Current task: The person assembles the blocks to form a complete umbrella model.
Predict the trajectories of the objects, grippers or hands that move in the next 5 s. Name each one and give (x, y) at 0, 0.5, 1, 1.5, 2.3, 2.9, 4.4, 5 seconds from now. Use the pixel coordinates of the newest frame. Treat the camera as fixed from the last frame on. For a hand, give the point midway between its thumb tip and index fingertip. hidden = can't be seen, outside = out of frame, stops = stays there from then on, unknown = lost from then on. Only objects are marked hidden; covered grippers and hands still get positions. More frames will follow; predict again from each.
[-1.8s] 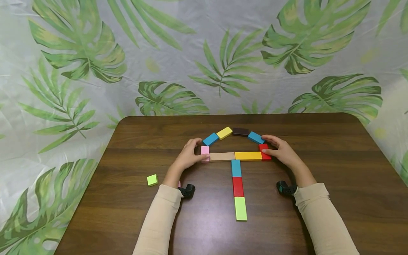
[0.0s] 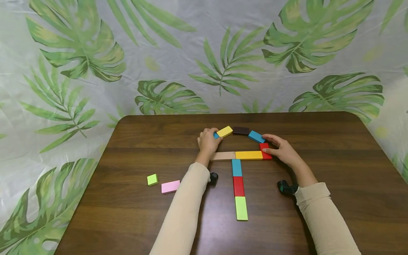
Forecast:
left hand: (223, 133) (222, 132) (221, 131) (217, 135) (212, 134) (206, 143) (207, 152) (206, 150)

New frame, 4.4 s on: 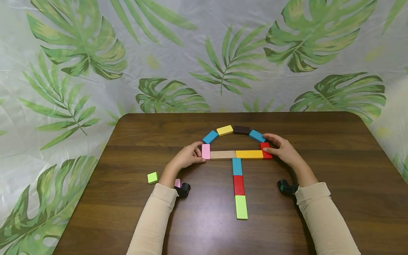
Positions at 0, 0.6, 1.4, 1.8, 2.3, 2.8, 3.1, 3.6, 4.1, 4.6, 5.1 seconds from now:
pink rectangular block: (177, 183) (177, 183) (177, 183) (177, 183) (177, 183) (177, 183) (170, 187) (171, 186) (172, 186) (176, 187) (187, 195)
purple rectangular block: hidden hidden (305, 196) (305, 196) (305, 196) (305, 196) (305, 196) (304, 198) (304, 200) (300, 199) (289, 201)
left hand: (207, 151) (207, 149) (194, 140) (180, 154) (179, 168) (176, 176) (176, 178) (176, 179) (177, 182) (182, 184) (193, 192)
right hand: (265, 141) (266, 141) (272, 136) (288, 148) (302, 167) (308, 181) (308, 186) (305, 190) (303, 197) (299, 197) (289, 200)

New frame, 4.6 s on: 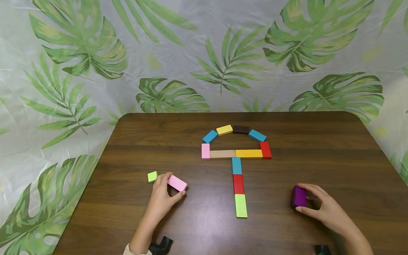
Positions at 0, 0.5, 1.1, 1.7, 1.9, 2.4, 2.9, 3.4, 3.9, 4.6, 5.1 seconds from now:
pink rectangular block: (177, 183) (188, 191) (204, 206) (214, 219) (216, 220) (217, 221) (216, 222) (218, 223) (220, 226) (221, 231) (220, 231)
purple rectangular block: (299, 197) (289, 199) (267, 214) (251, 227) (248, 232) (245, 234) (244, 234) (241, 233) stops
left hand: (182, 183) (193, 190) (208, 206) (219, 219) (219, 221) (220, 222) (219, 219) (221, 220) (223, 222) (224, 228) (223, 228)
right hand: (298, 195) (288, 198) (266, 214) (250, 226) (247, 230) (242, 234) (244, 233) (242, 232) stops

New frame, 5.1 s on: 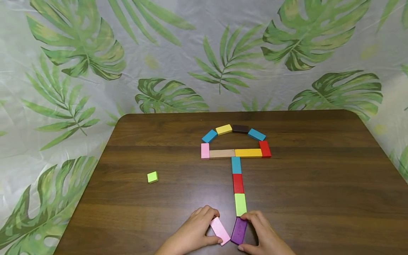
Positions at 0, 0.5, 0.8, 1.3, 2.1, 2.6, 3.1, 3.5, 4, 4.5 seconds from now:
small lime green square block: (152, 177) (152, 177) (152, 177) (152, 177) (152, 177) (153, 177) (164, 177) (176, 180) (193, 188) (205, 198)
left hand: (223, 228) (223, 224) (219, 210) (193, 186) (160, 177) (158, 177) (168, 177) (180, 180) (196, 187) (208, 197)
right hand: (241, 230) (241, 222) stops

